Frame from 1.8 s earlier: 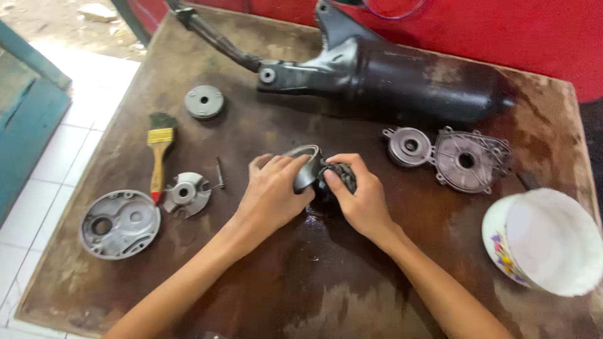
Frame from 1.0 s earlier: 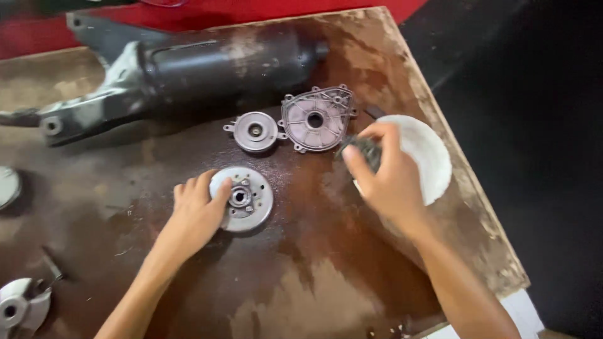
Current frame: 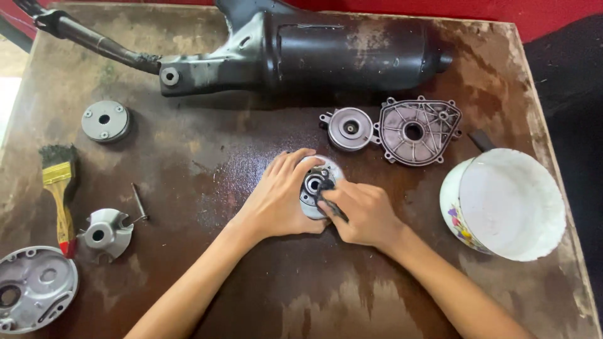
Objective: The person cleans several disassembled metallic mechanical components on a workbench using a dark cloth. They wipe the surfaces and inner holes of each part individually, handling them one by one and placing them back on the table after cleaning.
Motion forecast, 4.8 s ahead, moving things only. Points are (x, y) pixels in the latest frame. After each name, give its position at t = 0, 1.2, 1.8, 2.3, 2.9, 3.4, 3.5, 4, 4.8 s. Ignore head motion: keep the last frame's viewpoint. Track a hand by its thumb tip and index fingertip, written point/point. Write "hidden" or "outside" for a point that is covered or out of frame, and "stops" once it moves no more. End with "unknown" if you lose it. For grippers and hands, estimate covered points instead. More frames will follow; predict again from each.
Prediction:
dark cloth: (330, 200) hidden hidden (319, 213) (317, 212) (315, 211) (343, 183) (338, 191) (327, 194)
left hand: (320, 221)/(316, 156) (326, 223)/(317, 159) (320, 220)/(318, 160) (320, 222)/(315, 164) (315, 226)/(319, 169) (310, 228)/(322, 168) (321, 226)/(319, 165) (316, 233)/(329, 156) (321, 209)/(315, 151)
right hand: (322, 206)/(328, 196) (329, 208)/(328, 208) (334, 209)/(328, 204) (321, 218)/(322, 209) (333, 202)/(329, 197) (314, 216)/(320, 213) (330, 177)/(334, 173) (332, 189)/(334, 186) (328, 188)/(325, 186)

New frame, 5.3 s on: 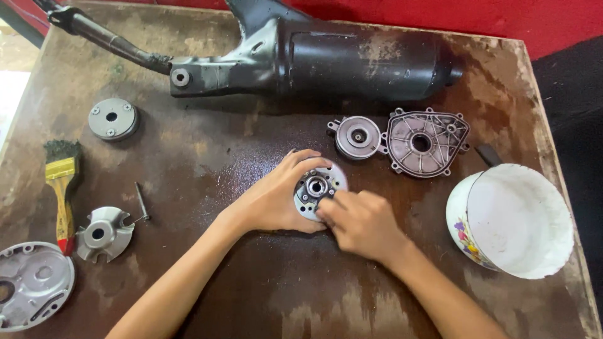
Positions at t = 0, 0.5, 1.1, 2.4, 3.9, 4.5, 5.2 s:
dark cloth: (325, 204) (338, 204) (342, 188) (353, 190) (335, 221) (328, 206) (338, 177)
left hand: (318, 227)/(326, 163) (331, 221)/(323, 158) (331, 223)/(325, 162) (321, 231)/(321, 158) (323, 214)/(314, 153) (315, 216)/(313, 155) (321, 219)/(314, 158)
right hand: (322, 214)/(330, 211) (336, 203)/(329, 189) (347, 197)/(341, 188) (344, 186)/(350, 184) (321, 217)/(324, 212) (323, 204)/(321, 198) (329, 173)/(334, 174)

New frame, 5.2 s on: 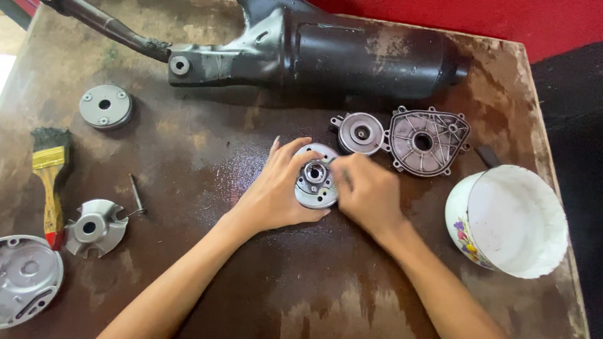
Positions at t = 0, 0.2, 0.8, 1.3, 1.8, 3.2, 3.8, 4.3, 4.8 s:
dark cloth: (341, 173) (340, 183) (345, 179) (336, 192) (327, 206) (327, 206) (324, 206) (336, 201) (344, 184)
right hand: (331, 169)/(337, 169) (327, 178)/(331, 177) (334, 172)/(338, 172) (327, 197)/(323, 194) (313, 202)/(321, 197) (316, 202)/(323, 200) (314, 206)/(320, 205) (324, 196)/(328, 192) (337, 179)/(333, 170)

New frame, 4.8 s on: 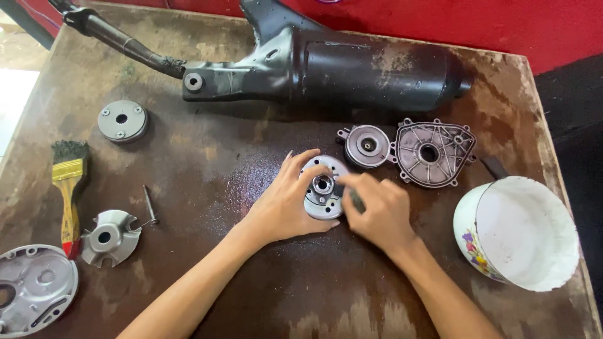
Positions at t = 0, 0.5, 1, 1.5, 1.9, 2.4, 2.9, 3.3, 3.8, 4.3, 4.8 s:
dark cloth: (351, 196) (359, 185) (338, 195) (340, 205) (361, 183) (349, 194) (345, 203) (330, 207) (331, 205) (331, 189) (342, 186)
left hand: (332, 225)/(326, 167) (332, 228)/(328, 172) (329, 224)/(326, 166) (328, 224)/(329, 176) (332, 227)/(341, 177) (330, 224)/(327, 168) stops
right hand: (345, 190)/(340, 182) (353, 181)/(355, 174) (349, 199)/(338, 184) (325, 215)/(329, 193) (348, 180)/(359, 172) (340, 207)/(352, 181) (335, 208)/(337, 190) (325, 215)/(332, 196) (324, 219)/(335, 199) (330, 199)/(337, 185) (339, 191)/(343, 176)

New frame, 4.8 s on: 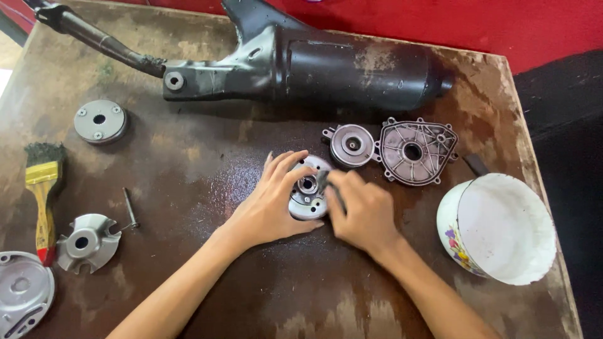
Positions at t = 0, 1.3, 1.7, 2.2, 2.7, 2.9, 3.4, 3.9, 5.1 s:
silver flywheel rotor: (308, 187) (313, 188) (313, 188) (308, 186) (313, 187) (313, 189) (320, 186) (251, 166) (170, 144)
dark cloth: (329, 186) (331, 205) (326, 206) (319, 212) (323, 212) (336, 194) (353, 186) (287, 161) (256, 166)
small gray disc with three screws: (100, 121) (100, 121) (100, 121) (100, 121) (100, 121) (100, 121) (100, 121) (100, 121) (115, 113)
left hand: (317, 225)/(313, 169) (312, 227)/(311, 171) (309, 230)/(314, 173) (312, 223)/(304, 169) (310, 227)/(308, 165) (314, 227)/(312, 165) (327, 221)/(314, 166) (274, 200)/(261, 142) (137, 125)/(113, 117)
right hand: (326, 192)/(329, 177) (323, 206)/(329, 202) (320, 211)/(327, 204) (316, 217)/(321, 209) (317, 215)/(322, 207) (328, 193)/(332, 186) (345, 184)/(349, 176) (277, 162)/(285, 154) (239, 169)/(247, 160)

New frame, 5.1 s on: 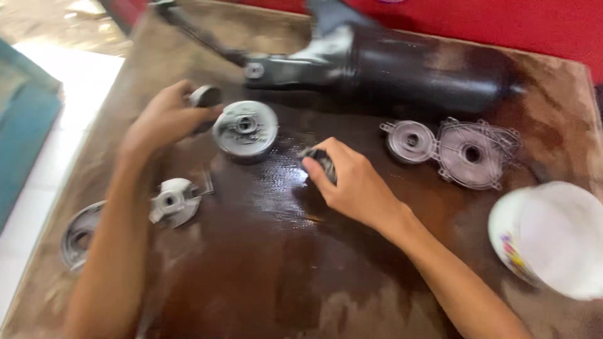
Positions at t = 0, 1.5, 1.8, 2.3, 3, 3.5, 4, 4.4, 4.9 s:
dark cloth: (321, 163) (370, 192) (361, 196) (365, 196) (369, 192) (368, 200) (373, 187) (375, 181) (379, 178)
small gray disc with three screws: (204, 100) (373, 181) (370, 181) (372, 183) (370, 181) (375, 180) (366, 182) stops
left hand: (221, 112)/(201, 103) (365, 160)/(396, 166) (360, 158)/(392, 161) (362, 158)/(393, 159) (364, 161)/(390, 161) (364, 161)/(387, 158) (359, 156)/(388, 154) (352, 159)/(383, 157) (340, 156)/(372, 160)
right hand: (306, 163)/(314, 156) (362, 193)/(379, 182) (359, 212)/(368, 180) (366, 195)/(377, 183) (366, 194)/(374, 184) (365, 209)/(370, 186) (366, 194)/(373, 183) (371, 187)/(381, 171) (373, 186)/(381, 171)

